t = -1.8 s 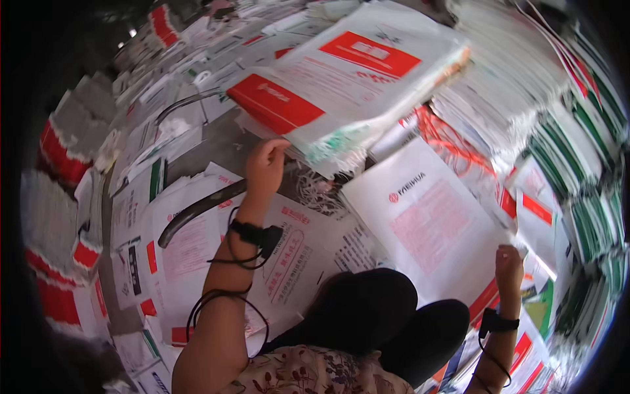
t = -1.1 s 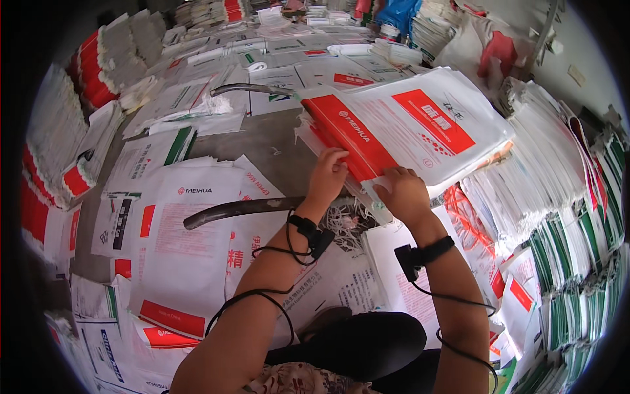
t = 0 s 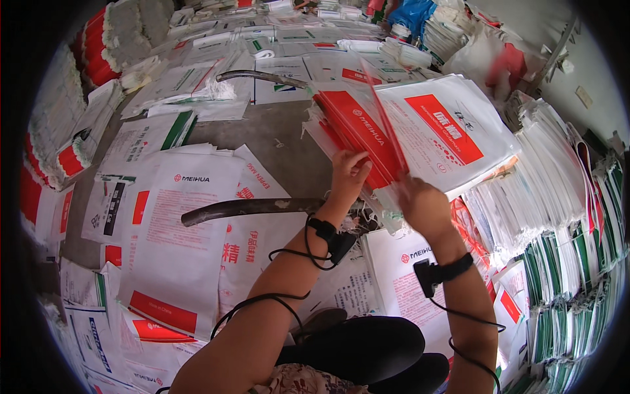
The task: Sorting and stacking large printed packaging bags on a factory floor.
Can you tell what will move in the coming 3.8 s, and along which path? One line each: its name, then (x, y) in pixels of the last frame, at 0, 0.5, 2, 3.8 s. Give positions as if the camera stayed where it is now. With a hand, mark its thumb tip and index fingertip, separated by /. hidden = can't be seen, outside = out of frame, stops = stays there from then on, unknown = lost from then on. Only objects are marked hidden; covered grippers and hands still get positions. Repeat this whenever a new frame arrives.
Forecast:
bunch of white and red MSG bags: (421, 135) (421, 134) (423, 129) (450, 180)
left hand: (369, 164)/(366, 154) (371, 165)/(369, 150) (400, 139)/(379, 133) (401, 175)/(402, 170)
right hand: (407, 193)/(404, 174) (405, 181)/(405, 177) (411, 178)/(412, 172) (500, 298)/(497, 290)

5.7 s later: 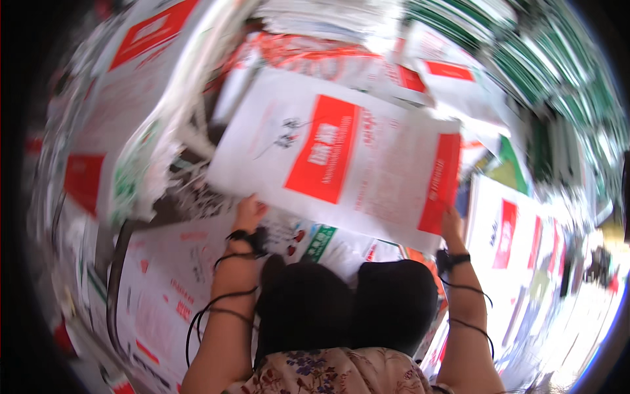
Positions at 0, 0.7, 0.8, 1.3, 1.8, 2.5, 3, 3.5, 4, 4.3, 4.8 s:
bunch of white and red MSG bags: (128, 89) (128, 89) (128, 89) (128, 89) (128, 89) (166, 53) (163, 52) (156, 58) (150, 62) (147, 61) (138, 71)
left hand: (254, 193)/(259, 198) (254, 195)/(258, 201) (256, 194)/(261, 200) (280, 198)/(280, 206) (108, 213)/(104, 200) (108, 201)/(92, 194) (108, 199)/(94, 192) (108, 201)/(96, 192) (108, 202)/(96, 194) (108, 203)/(93, 191) (112, 199)/(92, 189)
right hand: (445, 212)/(445, 206) (443, 214)/(446, 216) (444, 216)/(448, 218) (455, 216)/(462, 211) (259, 133)/(245, 117) (119, 187)/(112, 172) (117, 164)/(98, 166) (111, 184)/(101, 168) (111, 183)/(98, 173) (111, 184)/(101, 166) (112, 180)/(99, 175)

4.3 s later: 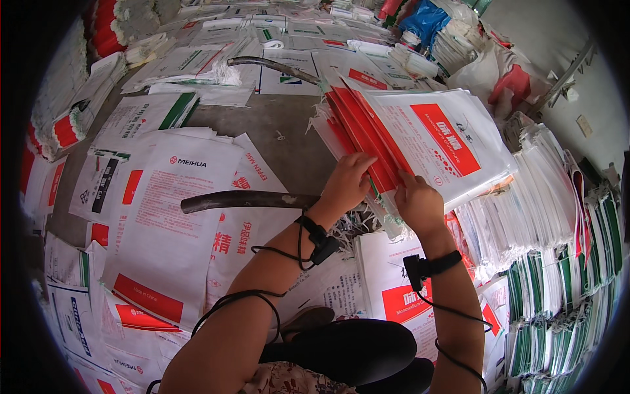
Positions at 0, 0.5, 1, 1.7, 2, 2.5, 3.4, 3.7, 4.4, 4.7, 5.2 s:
bunch of white and red MSG bags: (425, 142) (421, 141) (428, 141) (428, 140) (447, 121) (416, 168) (161, 197) (156, 216) (164, 225) stops
bunch of white and red MSG bags: hidden hidden hidden hidden (420, 165) (420, 165) (420, 165) (420, 165) (420, 165) (419, 154) (431, 147)
left hand: (365, 176)/(373, 158) (365, 177)/(367, 151) (366, 177)/(371, 155) (365, 178)/(377, 165) (369, 175)/(378, 164) (361, 158)/(356, 140) (117, 245)/(115, 239) (148, 286)/(145, 285) (264, 281)/(267, 270) (381, 200)/(392, 185) (364, 184)/(365, 162)
right hand: (398, 190)/(405, 173) (403, 191)/(399, 172) (417, 182)/(415, 161) (420, 178)/(421, 167) (470, 154)/(467, 142) (397, 261)/(394, 234) (379, 256)/(379, 242) (374, 248)/(371, 238) (397, 198)/(402, 185) (398, 201)/(399, 185) (413, 196)/(409, 173)

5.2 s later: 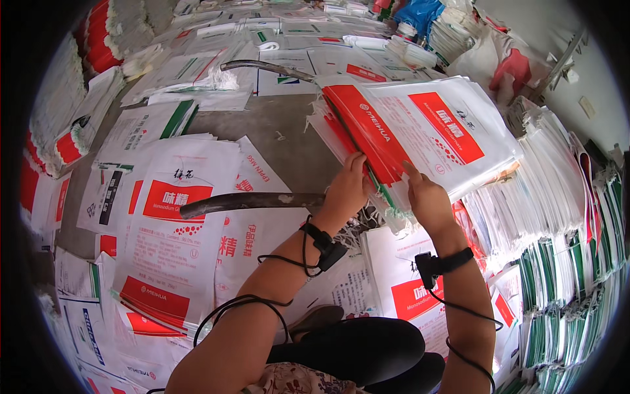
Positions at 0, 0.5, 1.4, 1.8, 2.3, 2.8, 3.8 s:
bunch of white and red MSG bags: (421, 133) (431, 131) (413, 128) (414, 125) (408, 126) (399, 127) (470, 225)
left hand: (364, 178)/(363, 156) (363, 175)/(367, 156) (365, 182)/(378, 161) (367, 182)/(370, 159) (368, 184)/(374, 165) (366, 182)/(373, 167) (392, 194)/(393, 184)
right hand: (414, 187)/(409, 164) (424, 186)/(414, 167) (403, 194)/(411, 171) (431, 174)/(428, 159) (424, 182)/(414, 170) (398, 195)/(410, 172) (449, 296)/(442, 290)

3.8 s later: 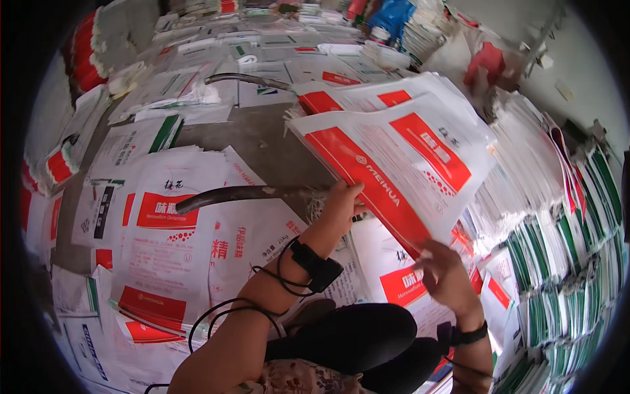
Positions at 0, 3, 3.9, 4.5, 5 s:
bunch of white and red MSG bags: (404, 167) (482, 322) (417, 310) (432, 309) (419, 304)
left hand: (362, 179)/(363, 172) (483, 262)/(478, 256) (435, 257)/(433, 252) (377, 265)/(386, 257) (361, 294)/(355, 298)

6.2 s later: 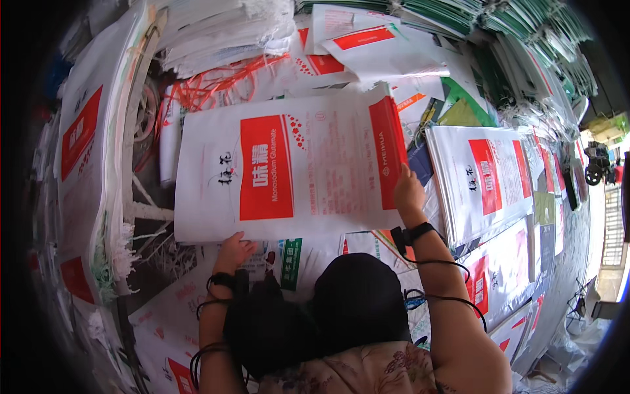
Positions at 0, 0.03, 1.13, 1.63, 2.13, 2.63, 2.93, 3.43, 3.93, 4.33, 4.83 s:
bunch of white and red MSG bags: (290, 166) (288, 168) (261, 184) stops
left hand: (238, 233)/(246, 233) (240, 232)/(247, 232) (171, 270)/(167, 248) (102, 286)/(96, 282) (93, 278)/(97, 268) (91, 274)/(97, 264) (90, 275)/(96, 265) (88, 276)/(96, 266) (93, 272)/(96, 266) (97, 269)/(97, 261) (91, 276)/(94, 266)
right hand: (401, 177)/(403, 165) (402, 177)/(404, 166) (355, 138)/(349, 125) (96, 286)/(81, 273) (107, 276)/(90, 262) (78, 255)/(67, 269) (81, 256)/(75, 262) (85, 266)/(80, 256) (93, 276)/(80, 268) (103, 277)/(80, 270) (96, 278)/(85, 271)

